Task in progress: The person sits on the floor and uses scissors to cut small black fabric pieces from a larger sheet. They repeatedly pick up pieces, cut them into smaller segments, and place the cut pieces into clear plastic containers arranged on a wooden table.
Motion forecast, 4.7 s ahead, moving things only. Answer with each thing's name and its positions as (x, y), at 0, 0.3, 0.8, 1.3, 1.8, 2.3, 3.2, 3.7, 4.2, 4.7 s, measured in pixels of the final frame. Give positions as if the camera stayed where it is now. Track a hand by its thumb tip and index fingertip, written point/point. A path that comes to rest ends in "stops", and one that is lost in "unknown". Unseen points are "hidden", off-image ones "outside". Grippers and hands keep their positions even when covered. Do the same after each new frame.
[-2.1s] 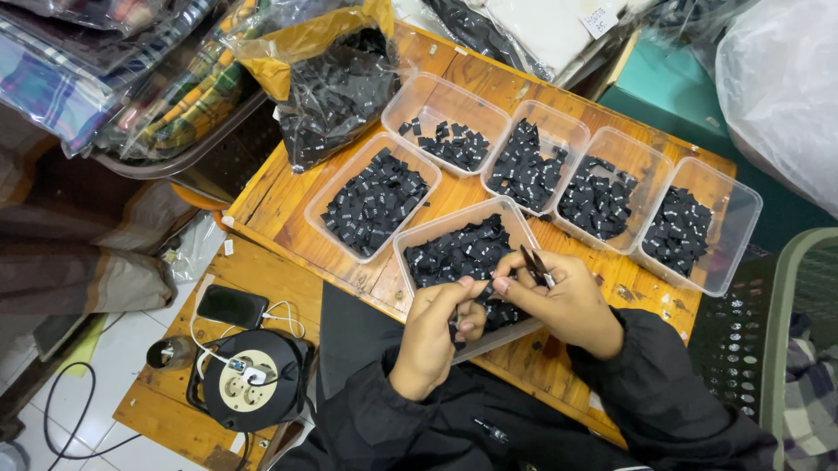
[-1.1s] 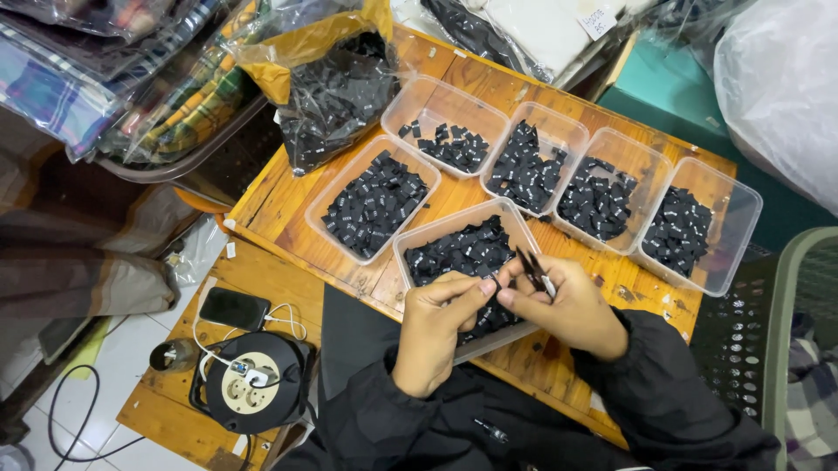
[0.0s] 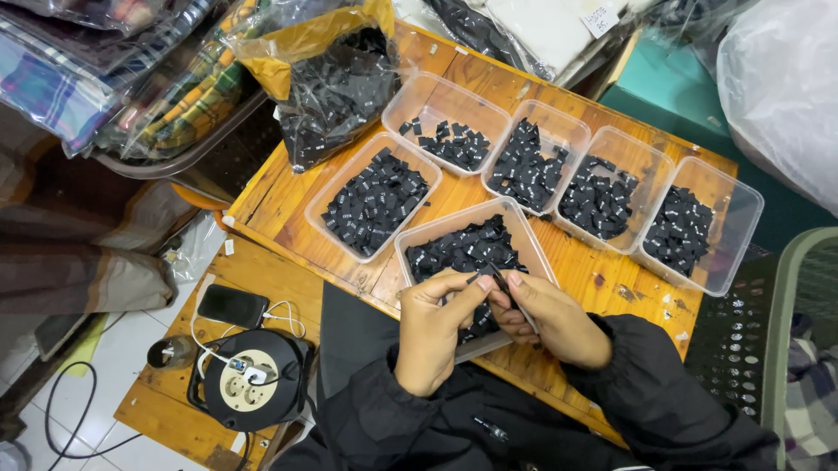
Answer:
black thread snips: (512, 296) (514, 296) (514, 286) (570, 265) (691, 217) (633, 249) (524, 308) stops
small black fabric label: (481, 273) (482, 276) (482, 274) (514, 273) hidden hidden hidden hidden hidden hidden
small black fabric label: hidden hidden hidden hidden (467, 327) (487, 324) (497, 276) stops
left hand: (488, 280)/(495, 287) (491, 283)/(495, 286) (487, 282)/(492, 280) (461, 276)/(500, 279) (411, 259)/(487, 245) (452, 265)/(503, 260) (487, 277)/(493, 262) (494, 280)/(502, 269) (491, 280)/(508, 297) (491, 281)/(508, 295)
right hand: (504, 273)/(508, 309) (504, 271)/(511, 308) (512, 265)/(516, 306) (532, 271)/(528, 265) (676, 208)/(675, 191) (513, 338)/(497, 333) (529, 291)/(500, 309) (527, 288)/(504, 316) (520, 288)/(513, 321) (522, 288)/(514, 319)

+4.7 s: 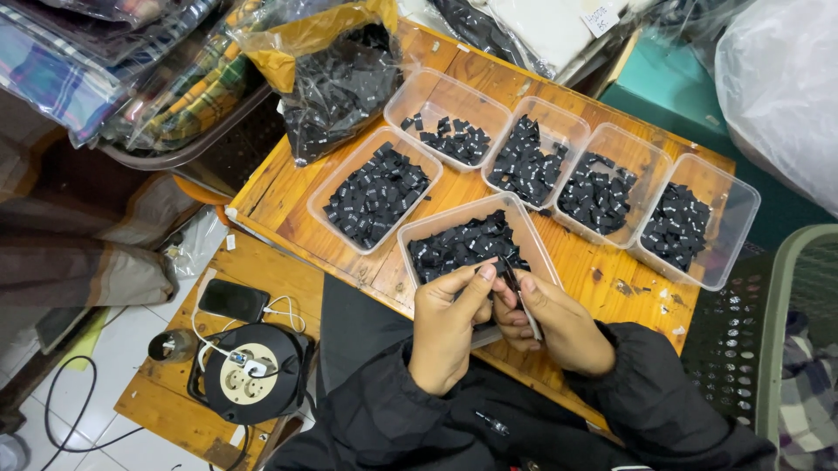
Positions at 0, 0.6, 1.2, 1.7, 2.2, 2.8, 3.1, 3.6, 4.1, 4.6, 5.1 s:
black thread snips: (520, 294) (524, 297) (560, 267) (550, 270) (560, 267) (531, 304) (530, 301) stops
small black fabric label: (498, 266) (499, 268) (513, 276) (512, 282) (518, 288) (502, 280) stops
left hand: (490, 269)/(505, 283) (488, 269)/(506, 281) (513, 290)/(515, 281) (509, 288)/(508, 288) (523, 301)/(521, 293) (500, 288)/(503, 287) (495, 282)/(498, 284) stops
right hand: (519, 276)/(511, 307) (523, 273)/(515, 305) (524, 274)/(524, 285) (530, 282)/(518, 280) (522, 280)/(518, 274) (527, 282)/(501, 311) (526, 273)/(512, 313) stops

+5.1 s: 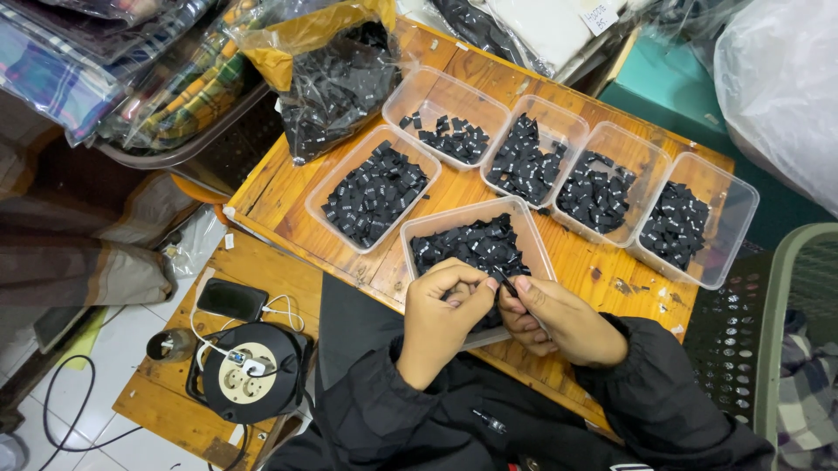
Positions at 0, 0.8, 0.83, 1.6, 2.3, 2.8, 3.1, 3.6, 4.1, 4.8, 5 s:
black thread snips: (522, 300) (536, 260) (541, 265) (578, 263) (600, 259) (568, 276) (549, 286) (554, 275) (534, 283) (513, 285) (513, 285)
small black fabric label: (499, 277) (500, 275) (503, 277) (536, 260) hidden hidden hidden hidden hidden hidden hidden
small black fabric label: hidden hidden hidden (447, 296) (455, 299) (471, 301) (496, 289) (504, 283) (497, 276) stops
left hand: (493, 282)/(493, 287) (492, 281)/(495, 288) (494, 282)/(497, 289) (435, 260)/(466, 225) (405, 251)/(479, 226) (419, 270)/(478, 226) (486, 285)/(494, 258) (505, 294)/(504, 280) (489, 282)/(487, 281) stops
right hand: (517, 275)/(516, 315) (539, 262)/(511, 274) (528, 271)/(509, 272) (534, 262)/(530, 259) (570, 228)/(569, 233) (474, 329)/(476, 308) (509, 276)/(502, 274) (504, 279)/(504, 273) (542, 255)/(505, 295) (515, 263)/(509, 308) (515, 263)/(512, 308)

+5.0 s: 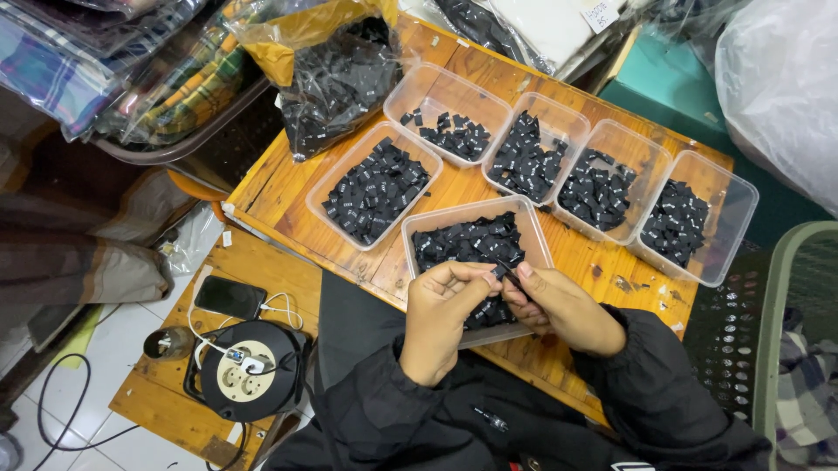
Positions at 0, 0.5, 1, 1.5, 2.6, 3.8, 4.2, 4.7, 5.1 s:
black thread snips: (517, 281) (517, 281) (517, 281) (515, 280) (550, 259) (527, 285) (516, 283) stops
small black fabric label: (499, 271) (500, 272) (499, 272) (500, 274) (513, 282) (497, 258) stops
left hand: (493, 278)/(492, 276) (492, 278)/(492, 275) (491, 281)/(492, 278) (492, 286)/(492, 278) (519, 295)/(513, 284) (489, 264)/(490, 260) (494, 264)/(496, 259) (497, 265)/(500, 266) (497, 266)/(500, 264)
right hand: (519, 260)/(516, 304) (519, 258)/(523, 302) (519, 258)/(527, 303) (516, 259)/(524, 304) (515, 266)/(511, 261) (528, 260)/(501, 286) (520, 262)/(503, 298) (521, 262)/(508, 298) (520, 263)/(512, 299)

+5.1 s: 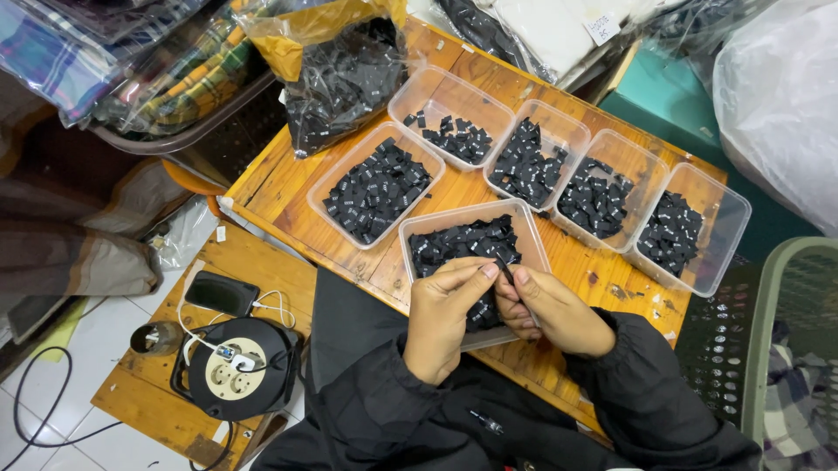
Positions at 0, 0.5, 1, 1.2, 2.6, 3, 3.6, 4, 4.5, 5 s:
black thread snips: (515, 287) (518, 291) (517, 290) (516, 289) (725, 239) (745, 235) (713, 281) (693, 312) (667, 350) (658, 344)
black smartphone: (221, 293) (221, 293) (221, 293) (221, 293) (221, 293) (221, 293) (221, 293) (221, 293) (221, 293) (247, 263)
left hand: (499, 269)/(501, 267) (497, 271)/(500, 271) (500, 271)/(503, 274) (500, 271)/(501, 270) (467, 281)/(492, 284) (421, 287)/(436, 265) (332, 263)/(336, 259) (259, 374)/(270, 372) (240, 278)/(222, 301) (286, 262)/(254, 268)
right hand: (520, 267)/(511, 302) (519, 267)/(509, 305) (520, 266)/(513, 304) (520, 266)/(513, 303) (696, 220)/(689, 220) (738, 221)/(720, 230) (709, 294)/(734, 305) (731, 369)/(710, 370) (670, 334)/(661, 328) (663, 319)/(650, 335)

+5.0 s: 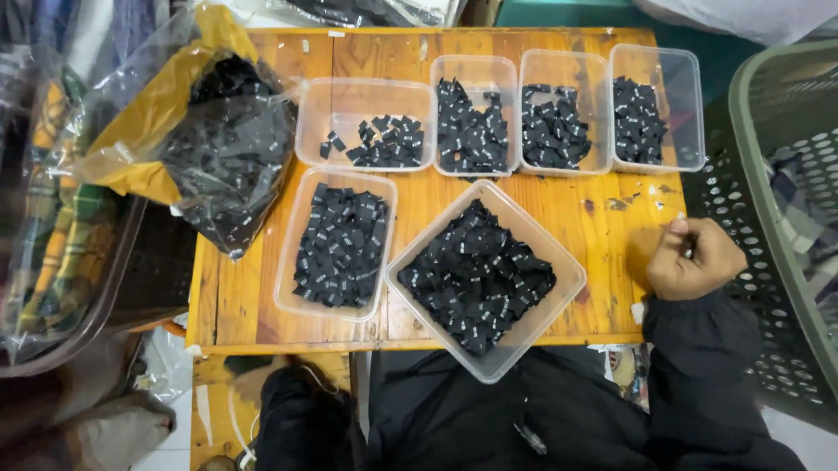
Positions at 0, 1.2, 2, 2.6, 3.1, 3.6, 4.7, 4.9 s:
black thread snips: (689, 245) (692, 235) (694, 232) (688, 233) (651, 251) (636, 249) (622, 249) (620, 250)
black smartphone: (249, 364) (267, 350) (265, 356) (280, 378) stops
left hand: (284, 335)/(257, 358) (302, 323)/(262, 352) (276, 352)/(270, 361) (33, 450)/(47, 409) (429, 347)/(440, 341) (506, 259)/(486, 253) (518, 301)/(526, 284) (525, 281)/(525, 277)
right hand: (683, 219)/(675, 238) (681, 217)/(681, 235) (684, 209)/(682, 232) (676, 210)/(673, 229) (635, 232)/(621, 242) (609, 235)/(602, 240) (600, 240)/(601, 245) (599, 242)/(600, 246)

